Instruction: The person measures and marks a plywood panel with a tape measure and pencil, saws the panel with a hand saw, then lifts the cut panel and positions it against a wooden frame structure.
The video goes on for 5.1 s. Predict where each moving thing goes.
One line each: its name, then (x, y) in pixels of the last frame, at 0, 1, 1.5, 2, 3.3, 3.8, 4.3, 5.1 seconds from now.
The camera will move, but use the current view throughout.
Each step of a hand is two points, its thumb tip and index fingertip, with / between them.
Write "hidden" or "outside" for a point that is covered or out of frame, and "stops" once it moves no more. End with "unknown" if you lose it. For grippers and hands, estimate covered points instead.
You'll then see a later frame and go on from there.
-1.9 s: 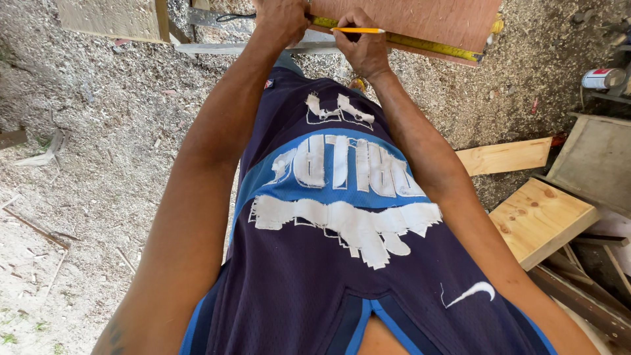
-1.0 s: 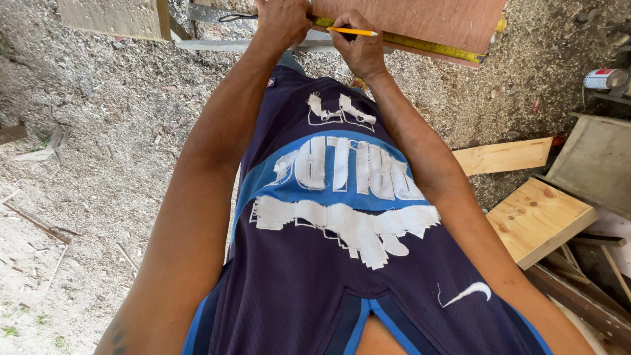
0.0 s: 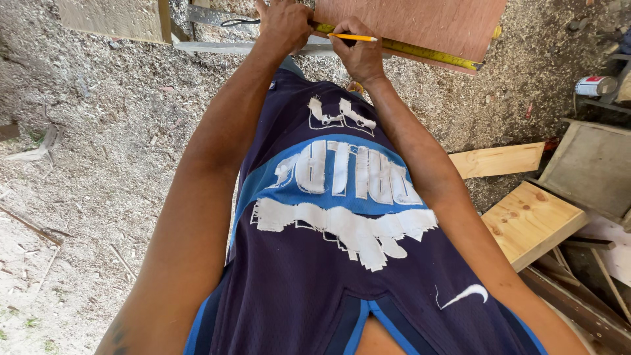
tape measure with yellow blade: (321, 28) (320, 28) (321, 31) (333, 16) outside outside hidden hidden
orange pencil: (353, 37) (354, 41) (365, 44) (378, 14) outside outside (281, 8) (279, 88)
metal carpenter's square: (233, 47) (233, 47) (233, 47) (233, 47) (233, 47) (233, 47) (263, 49) (289, 74)
right hand: (331, 37)/(338, 34) (331, 37)/(338, 36) (341, 40)/(348, 42) (366, 18)/(358, 35) outside outside (301, 6)/outside (290, 96)/(281, 80)

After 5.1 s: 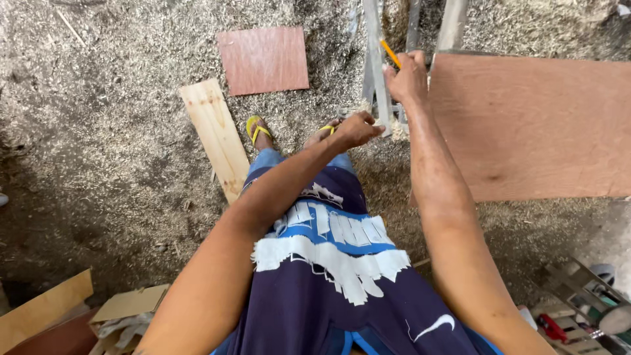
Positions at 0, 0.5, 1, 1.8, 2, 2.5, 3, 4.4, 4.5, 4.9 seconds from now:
orange pencil: (390, 53) (371, 21) outside outside outside hidden hidden hidden hidden hidden
metal carpenter's square: (377, 69) (373, 52) outside hidden hidden hidden hidden hidden hidden hidden
left hand: (384, 129)/(371, 124) (350, 74)/(346, 73) outside outside outside unknown
right hand: (384, 66)/(397, 55) (369, 29)/(370, 32) outside outside outside outside unknown

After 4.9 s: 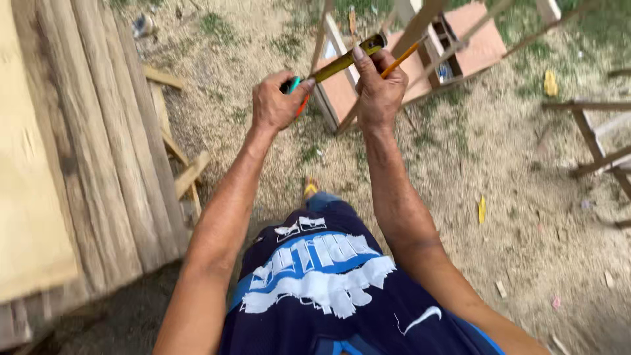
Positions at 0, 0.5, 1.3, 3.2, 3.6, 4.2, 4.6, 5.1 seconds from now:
tape measure with yellow blade: (295, 93) outside outside hidden hidden outside outside outside
orange pencil: (402, 58) outside outside hidden hidden outside outside outside
left hand: (309, 83)/(292, 90) outside outside unknown
right hand: (360, 53)/(359, 64) outside outside unknown

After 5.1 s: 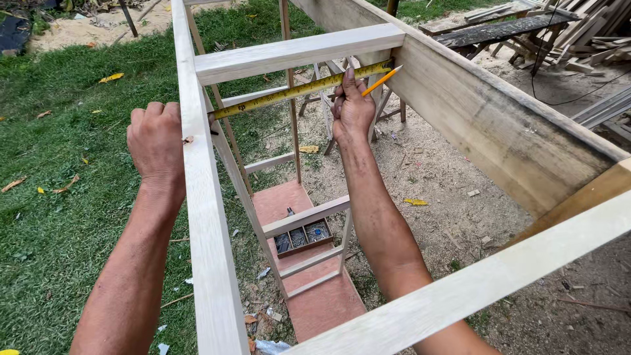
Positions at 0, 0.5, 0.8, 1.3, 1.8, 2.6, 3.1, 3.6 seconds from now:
tape measure with yellow blade: (232, 109) (226, 98) (222, 94) (217, 95) (190, 98) (186, 93) (183, 88) (181, 79)
orange pencil: (382, 81) (379, 69) (371, 68) (318, 83) (267, 83) (260, 80) (259, 78) (259, 71)
left hand: (191, 119)/(176, 121) (177, 104)/(176, 105) (175, 95)/(174, 102) (180, 94)/(178, 93) (187, 96)/(176, 94) (199, 91)/(174, 92) (196, 85)/(169, 81) (192, 68)/(171, 68)
right hand: (351, 72)/(345, 84) (350, 59)/(343, 67) (342, 60)/(336, 74) (283, 84)/(284, 91) (231, 98)/(235, 103) (223, 94)/(222, 95) (221, 89)/(221, 96) (221, 82)/(221, 88)

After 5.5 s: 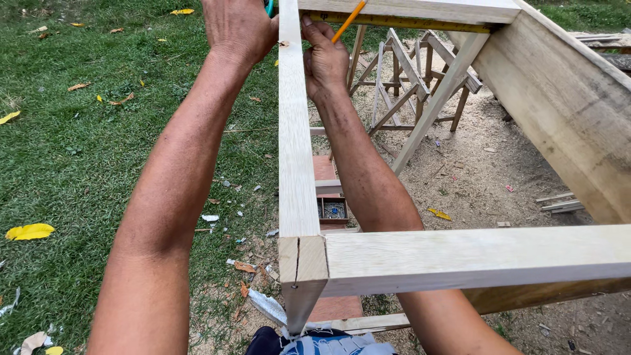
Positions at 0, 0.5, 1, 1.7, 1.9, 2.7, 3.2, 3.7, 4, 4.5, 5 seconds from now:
tape measure with yellow blade: (270, 8) (269, 10) (269, 23) (248, 78) (240, 108) (167, 320) outside outside outside outside outside
orange pencil: (349, 21) (347, 21) (344, 34) (340, 70) (337, 100) (317, 349) outside outside outside outside outside
right hand: (307, 21)/(305, 22) (305, 23)/(302, 21) (302, 36)/(302, 32) (308, 88)/(305, 90) (292, 104)/(289, 107) (303, 321)/(305, 315) outside outside outside outside outside

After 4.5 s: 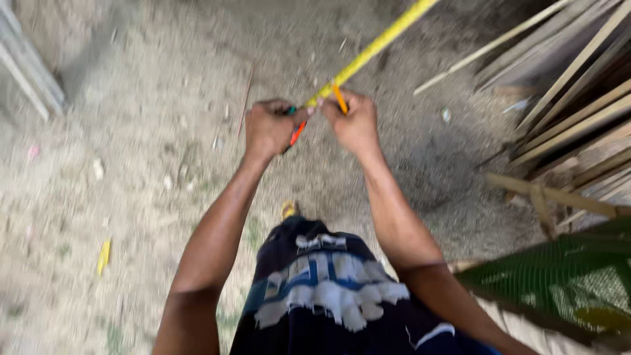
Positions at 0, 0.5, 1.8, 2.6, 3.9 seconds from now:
tape measure with yellow blade: (295, 126) outside outside outside outside
orange pencil: (339, 98) outside outside outside outside
left hand: (313, 112)/(295, 122) outside outside outside outside
right hand: (322, 103)/(324, 109) outside outside outside outside

